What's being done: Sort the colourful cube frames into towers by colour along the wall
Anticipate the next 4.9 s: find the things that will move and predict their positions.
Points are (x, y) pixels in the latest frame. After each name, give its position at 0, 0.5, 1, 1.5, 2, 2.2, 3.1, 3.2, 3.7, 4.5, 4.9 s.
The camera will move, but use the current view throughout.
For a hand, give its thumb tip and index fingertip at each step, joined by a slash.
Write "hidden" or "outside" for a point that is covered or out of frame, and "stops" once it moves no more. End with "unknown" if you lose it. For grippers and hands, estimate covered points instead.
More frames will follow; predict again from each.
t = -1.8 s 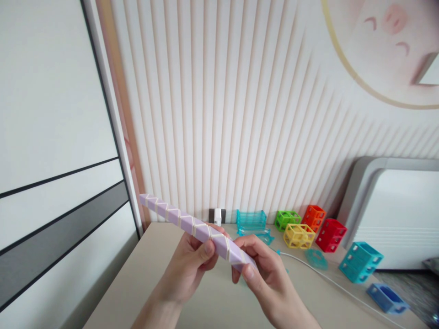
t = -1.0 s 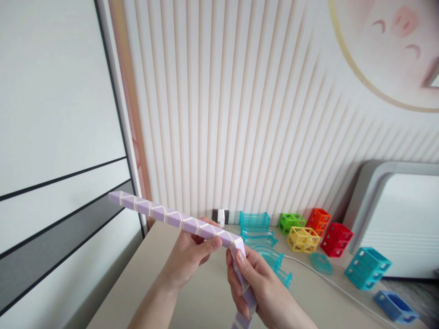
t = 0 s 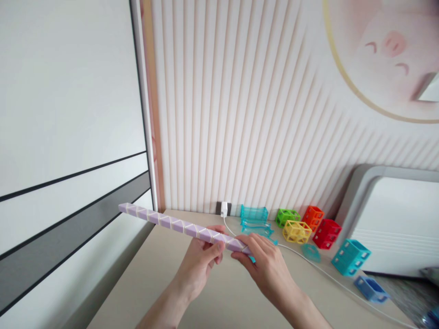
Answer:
purple snake puzzle: (192, 230) (174, 232) (195, 241) (257, 309) (291, 307) (295, 308) (320, 312) stops
teal curved track pieces: (264, 243) (264, 243) (264, 243) (264, 243) (264, 243) (264, 243) (264, 243) (264, 243) (264, 243) (260, 253) (211, 242)
left hand: (223, 239)/(222, 229) (220, 253)/(218, 251) (208, 250)/(211, 235) (209, 299)/(208, 298) (239, 304)/(248, 303) (242, 303)/(252, 303) (215, 260)/(216, 265) (212, 260)/(213, 267) (213, 263)/(214, 273) (255, 246)/(243, 235) (202, 234)/(197, 224)
right hand: (234, 250)/(235, 245) (232, 278)/(228, 260) (259, 271)/(256, 272) (334, 322)/(323, 318) (365, 323)/(350, 309) (372, 328)/(356, 312) (263, 274)/(252, 275) (256, 282)/(247, 287) (259, 281)/(255, 290) (265, 246)/(270, 241) (216, 241)/(224, 231)

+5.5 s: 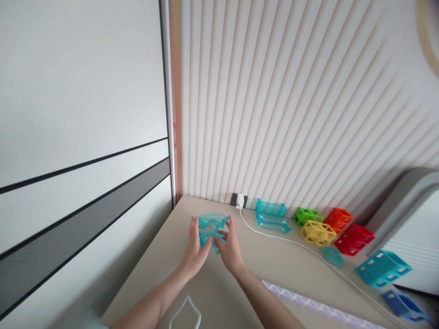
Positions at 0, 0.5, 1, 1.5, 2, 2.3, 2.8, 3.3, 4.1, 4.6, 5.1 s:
teal curved track pieces: (212, 228) (214, 227) (214, 226) (217, 226) (216, 223) (216, 222) (208, 241) stops
teal straight track piece: (271, 208) (271, 208) (271, 208) (267, 208) (265, 213) (263, 216) (261, 218) (262, 219) (211, 214) (195, 221) (192, 223)
teal straight track piece: (274, 223) (274, 223) (274, 223) (267, 218) (274, 223) (273, 227) (271, 228) (274, 231) (230, 231) (244, 240) (244, 240)
left hand: (208, 235)/(197, 217) (206, 219)/(203, 214) (204, 211)/(201, 208) (213, 218)/(210, 209) (230, 224)/(232, 223) (227, 226)/(230, 227) (210, 235)/(215, 223) (211, 237)/(216, 235) (204, 213)/(203, 214) (188, 217)/(187, 216) (184, 218)/(183, 221)
right hand: (215, 234)/(228, 214) (216, 221)/(225, 206) (257, 215)/(257, 204) (270, 222)/(267, 203) (270, 218)/(269, 211) (268, 221)/(267, 214) (266, 223)/(265, 216) (266, 225)/(266, 219) (208, 227)/(213, 204) (218, 213)/(219, 209) (218, 213)/(218, 209)

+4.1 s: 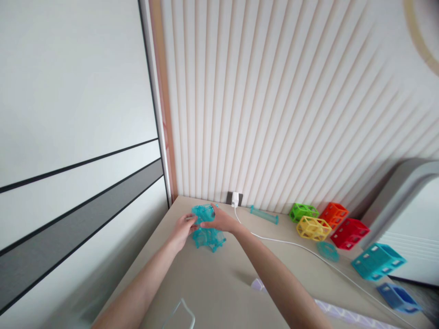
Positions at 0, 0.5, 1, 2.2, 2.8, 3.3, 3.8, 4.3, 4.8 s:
teal straight track piece: (204, 215) (189, 222) (185, 224) (185, 231) (183, 232) (183, 222) (178, 242) (185, 250) (185, 250)
teal straight track piece: (211, 233) (232, 246) stops
left hand: (197, 214)/(197, 214) (182, 218)/(182, 218) (178, 220)/(178, 222) (182, 219)/(181, 220) (183, 217)/(180, 220) (184, 215)/(180, 217) (175, 224)/(173, 227) (179, 222)/(179, 216) (197, 220)/(197, 217)
right hand: (201, 228)/(207, 204) (212, 213)/(213, 209) (212, 213)/(212, 209) (216, 206)/(218, 201) (208, 217)/(206, 213) (190, 225)/(188, 218) (214, 205)/(217, 200) (208, 207)/(209, 201) unknown

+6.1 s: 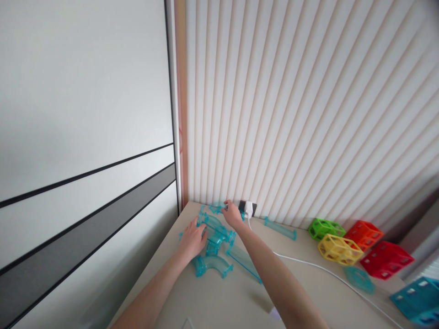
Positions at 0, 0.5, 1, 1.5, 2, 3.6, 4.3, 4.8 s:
red cube frame: (376, 265) (376, 265) (379, 268) (381, 258) (246, 225) (209, 207) (208, 205) (202, 206)
red cube frame: (387, 260) (387, 260) (386, 261) (388, 250) (265, 226) (221, 206) (219, 207) (209, 211)
red cube frame: (398, 253) (398, 253) (396, 253) (397, 244) (285, 227) (233, 206) (230, 208) (233, 213)
teal cube frame: (409, 304) (409, 304) (409, 304) (383, 281) (256, 263) (202, 232) (204, 233) (202, 228)
teal cube frame: (423, 300) (423, 300) (423, 300) (402, 280) (276, 262) (218, 231) (220, 234) (216, 227)
teal cube frame: outside outside (385, 281) (332, 269) (285, 258) (232, 224) (230, 230) hidden
left hand: (204, 230)/(205, 228) (203, 231)/(205, 228) (204, 231)/(206, 229) (212, 232)/(213, 229) (249, 226)/(241, 211) (210, 206)/(217, 213) (214, 204)/(217, 205) (208, 202)/(209, 203)
right hand: (219, 208)/(222, 203) (320, 232)/(315, 225) (390, 260)/(401, 251) (387, 249)/(402, 251) (283, 228)/(280, 223) unknown

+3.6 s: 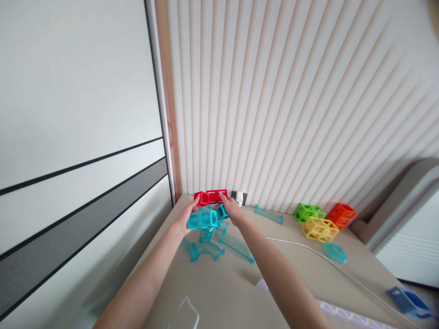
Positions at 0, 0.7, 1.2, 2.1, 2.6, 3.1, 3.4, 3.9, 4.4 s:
red cube frame: (200, 198) (200, 196) (194, 197) (197, 195) (197, 198) (191, 208) (191, 215) (187, 228) (187, 228)
red cube frame: (211, 196) (209, 197) (201, 202) (203, 206) stops
red cube frame: (222, 196) (220, 197) (222, 202) (226, 211) stops
teal cube frame: (194, 221) (197, 222) (195, 218) (200, 216) (203, 224) (205, 232) (207, 232) (204, 245) (181, 268)
teal cube frame: (209, 218) (210, 222) (207, 216) (211, 213) (215, 225) (218, 232) (220, 232) (219, 243) (224, 223)
left hand: (201, 196)/(208, 203) (204, 194)/(208, 196) (200, 193)/(201, 195) (200, 190)/(201, 196) (197, 196)/(197, 198) (195, 201)/(194, 200) (192, 218)/(190, 214) (208, 255)/(213, 233) (182, 271)/(189, 253)

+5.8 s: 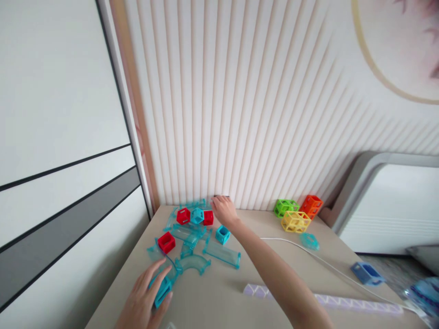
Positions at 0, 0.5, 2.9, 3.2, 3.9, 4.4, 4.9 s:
teal straight track piece: (204, 202) (195, 205) stops
teal cube frame: (161, 290) (169, 290) (156, 304) stops
green cube frame block: (286, 207) (286, 207) (222, 246) (224, 248) (208, 259) (174, 247) (181, 248)
yellow cube frame block: (296, 221) (295, 223) (221, 276) (223, 279) (212, 291) (184, 265) (191, 266)
left hand: (167, 290)/(171, 269) (164, 290)/(171, 268) (208, 254)/(208, 240) unknown
right hand: (212, 203)/(213, 202) (282, 209)/(288, 206) (234, 252)/(230, 250) (239, 250)/(230, 256) (226, 261)/(217, 272) (212, 302)/(213, 307) (212, 305)/(212, 294)

